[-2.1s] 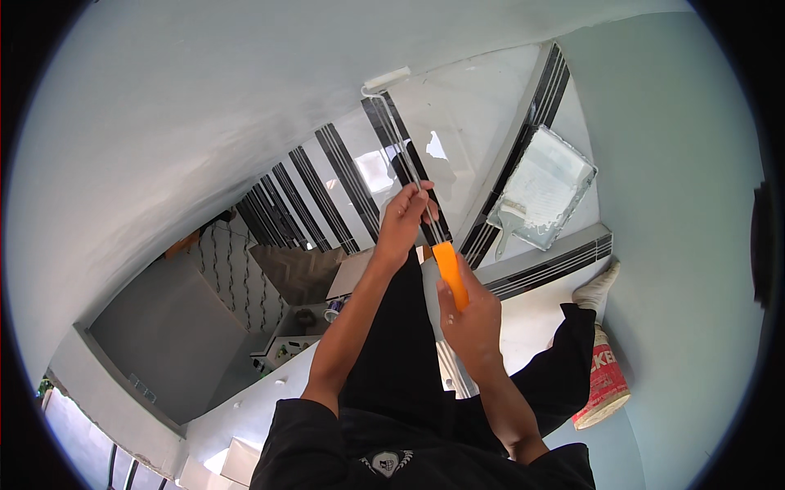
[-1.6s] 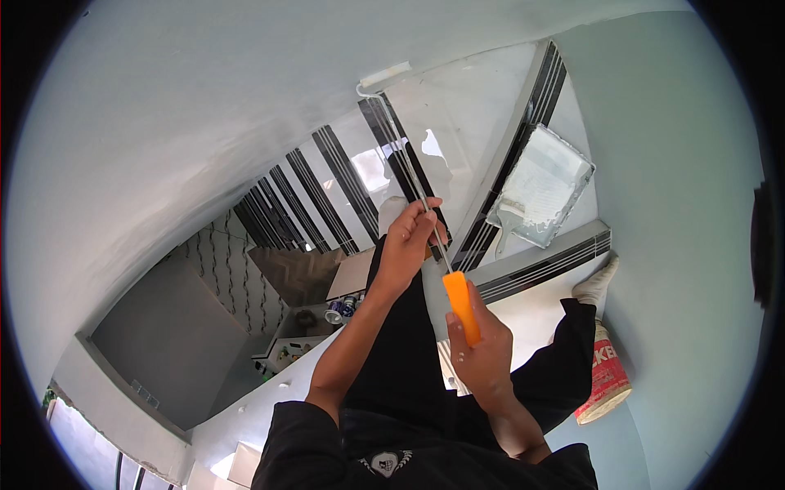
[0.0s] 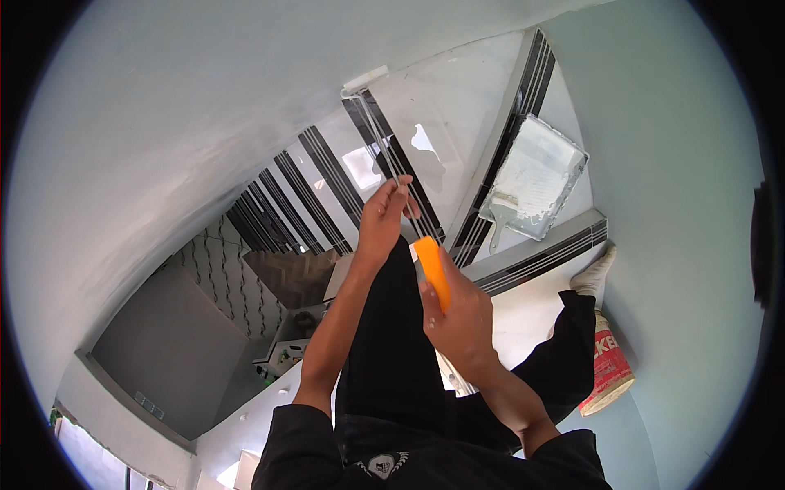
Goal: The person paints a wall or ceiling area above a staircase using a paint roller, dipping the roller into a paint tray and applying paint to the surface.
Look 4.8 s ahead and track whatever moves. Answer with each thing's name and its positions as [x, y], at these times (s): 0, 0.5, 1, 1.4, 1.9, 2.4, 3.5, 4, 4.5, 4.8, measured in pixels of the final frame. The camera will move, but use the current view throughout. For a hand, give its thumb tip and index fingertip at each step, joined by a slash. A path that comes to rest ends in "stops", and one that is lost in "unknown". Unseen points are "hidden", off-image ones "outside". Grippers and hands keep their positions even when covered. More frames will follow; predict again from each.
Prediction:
long paint roller with orange handle: [404, 196] [394, 175] [397, 210] [395, 176] [405, 217] [388, 163] [575, 391] [563, 323] [561, 330] [562, 332]
left hand: [403, 189]/[415, 181] [395, 167]/[405, 161] [403, 211]/[413, 200] [396, 173]/[405, 168] [411, 220]/[419, 207] [389, 161]/[397, 157] outside [95, 332]/[109, 287] [296, 290]/[295, 281] [268, 279]/[268, 270]
right hand: [427, 284]/[445, 249] [411, 244]/[427, 217] [425, 312]/[444, 276] [415, 254]/[432, 224] [435, 324]/[454, 290] [405, 231]/[418, 205] [521, 451]/[524, 430] [546, 379]/[542, 361] [543, 386]/[538, 368] [536, 389]/[531, 370]

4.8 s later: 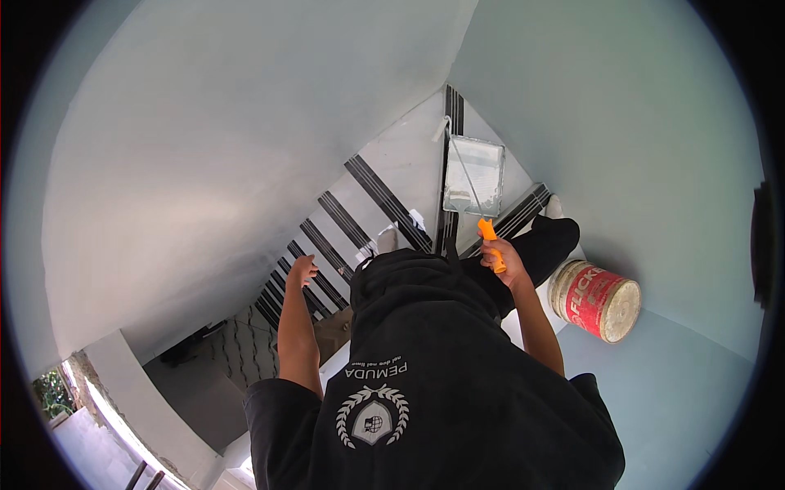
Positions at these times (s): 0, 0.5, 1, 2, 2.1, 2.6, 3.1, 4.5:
long paint roller with orange handle: [473, 192] [499, 197] [515, 211] [522, 220] [520, 218] [495, 219] [480, 207] [497, 197]
left hand: [312, 254]/[311, 257] [279, 217]/[274, 220] [281, 199]/[276, 201] [347, 169]/[343, 166] [336, 178]/[332, 177] [309, 220]/[306, 222] [318, 209]/[315, 208] [302, 234]/[300, 234]
right hand: [487, 242]/[480, 234] [495, 239]/[485, 228] [503, 250]/[487, 236] [519, 241]/[508, 244] [517, 236]/[506, 242] [497, 246]/[492, 255] [476, 233]/[471, 243] [497, 218]/[495, 232]

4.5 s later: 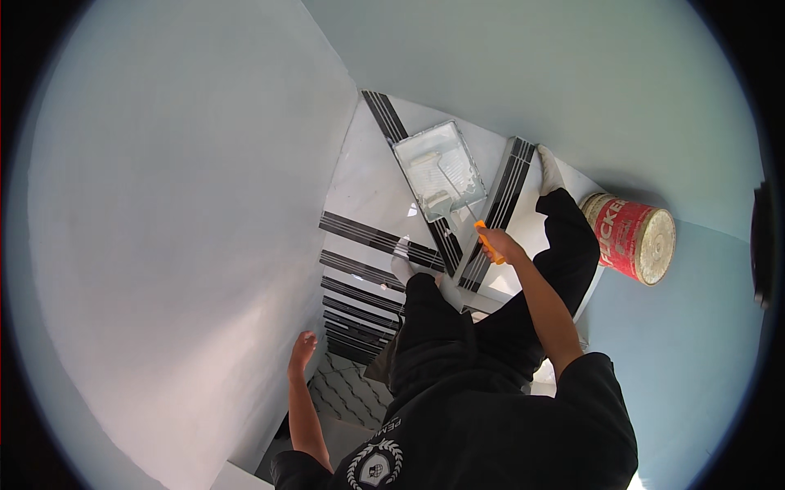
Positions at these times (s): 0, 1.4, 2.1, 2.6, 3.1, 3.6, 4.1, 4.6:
long paint roller with orange handle: [466, 205] [409, 232] [397, 295] [379, 300] [396, 264] [362, 268] [324, 345] [239, 340]
left hand: [312, 337]/[311, 333] [360, 312]/[360, 307] [384, 295]/[392, 287] [377, 283]/[387, 272] [388, 246]/[391, 242] [350, 249]/[356, 246] [290, 306]/[317, 302] [226, 290]/[238, 288]
right hand: [477, 228]/[482, 243] [470, 271]/[473, 265] [452, 325]/[452, 316] [437, 348]/[433, 335] [459, 308]/[458, 289] [439, 320]/[434, 295] outside/[468, 403] outside/[301, 411]

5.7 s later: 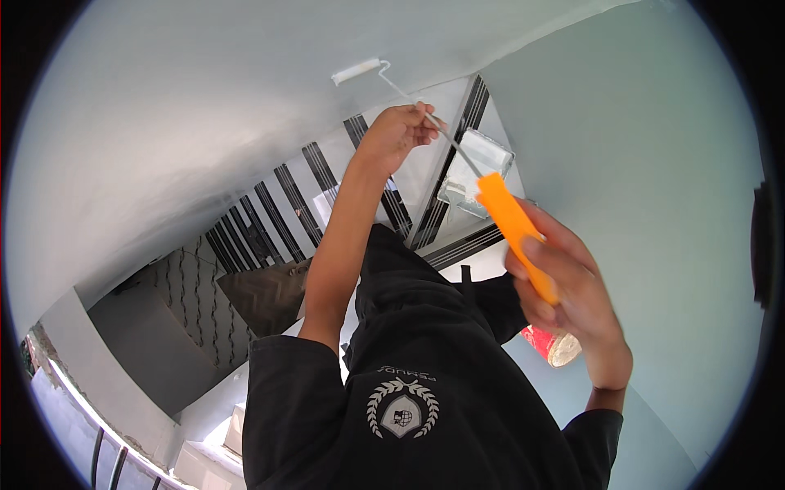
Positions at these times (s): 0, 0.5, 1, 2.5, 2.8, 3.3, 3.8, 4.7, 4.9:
long paint roller with orange handle: [459, 149] [552, 165] [436, 156] [460, 138] [479, 140] [608, 205] [464, 187] [466, 195] [442, 189]
left hand: [423, 104]/[434, 112] [503, 105]/[525, 136] [414, 118]/[422, 123] [432, 105]/[440, 110] [449, 109]/[458, 115] [613, 189]/[618, 208] [415, 117]/[430, 124] [433, 128]/[449, 144] [411, 133]/[422, 142]
right hand: [536, 241]/[508, 205] [665, 370]/[636, 303] [480, 230]/[470, 200] [515, 205]/[494, 183] [547, 214]/[523, 191] [654, 423]/[652, 364] [556, 350]/[525, 278] [570, 377]/[542, 309] [523, 324]/[494, 270]

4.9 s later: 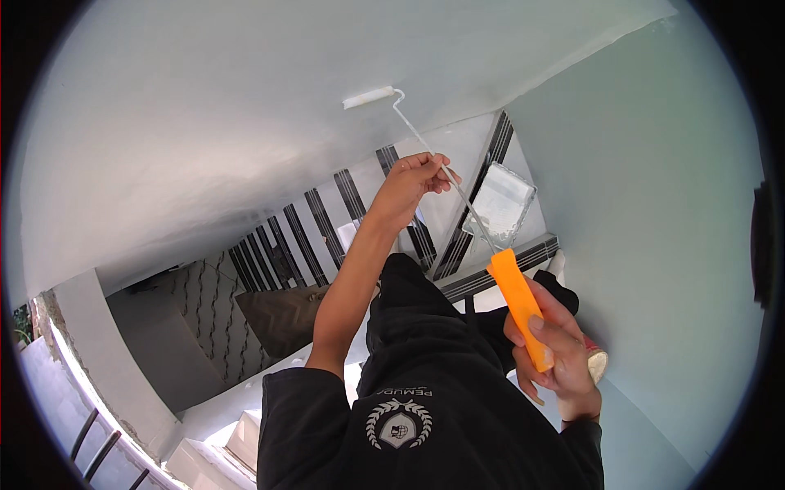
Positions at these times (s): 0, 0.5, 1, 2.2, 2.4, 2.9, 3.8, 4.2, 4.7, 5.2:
long paint roller with orange handle: [467, 203] [438, 210] [452, 197] [406, 150] [406, 182] [361, 139] [350, 128] [393, 178] [420, 212] [427, 186]
left hand: [440, 156]/[450, 165] [422, 177]/[428, 181] [459, 214]/[460, 218] [417, 168]/[418, 173] [415, 194]/[416, 198] [388, 162]/[390, 164] [380, 152]/[382, 155] [404, 194]/[405, 198] [420, 211]/[425, 217] [419, 172]/[426, 176]
right hand: [538, 318]/[513, 274] [473, 283]/[463, 268] [470, 272]/[467, 279] [421, 212]/[420, 215] [423, 242]/[424, 249] [395, 204]/[398, 205] [385, 192]/[388, 192] [414, 235]/[418, 239] [450, 270]/[454, 264] [441, 225]/[444, 221]

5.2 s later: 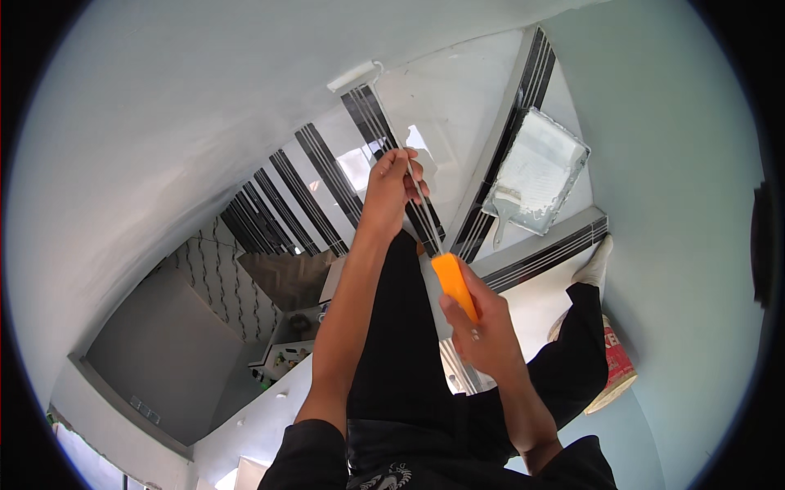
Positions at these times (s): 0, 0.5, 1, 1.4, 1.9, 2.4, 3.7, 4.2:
long paint roller with orange handle: [417, 190] [439, 191] [542, 221] [478, 142] [686, 200] [631, 131] [544, 117] [703, 180]
left hand: [401, 151]/[415, 157] [416, 156]/[427, 164] [544, 212]/[549, 221] [460, 113]/[467, 121] [696, 180]/[690, 196] [598, 82]/[602, 95] [508, 69]/[517, 82] [696, 144]/[691, 143]
right hand: [443, 298]/[452, 266] [479, 314]/[484, 272] [586, 408]/[588, 359] [515, 237]/[511, 211] [704, 364]/[700, 319] [678, 220]/[661, 192] [584, 163]/[567, 150] [729, 317]/[718, 277]

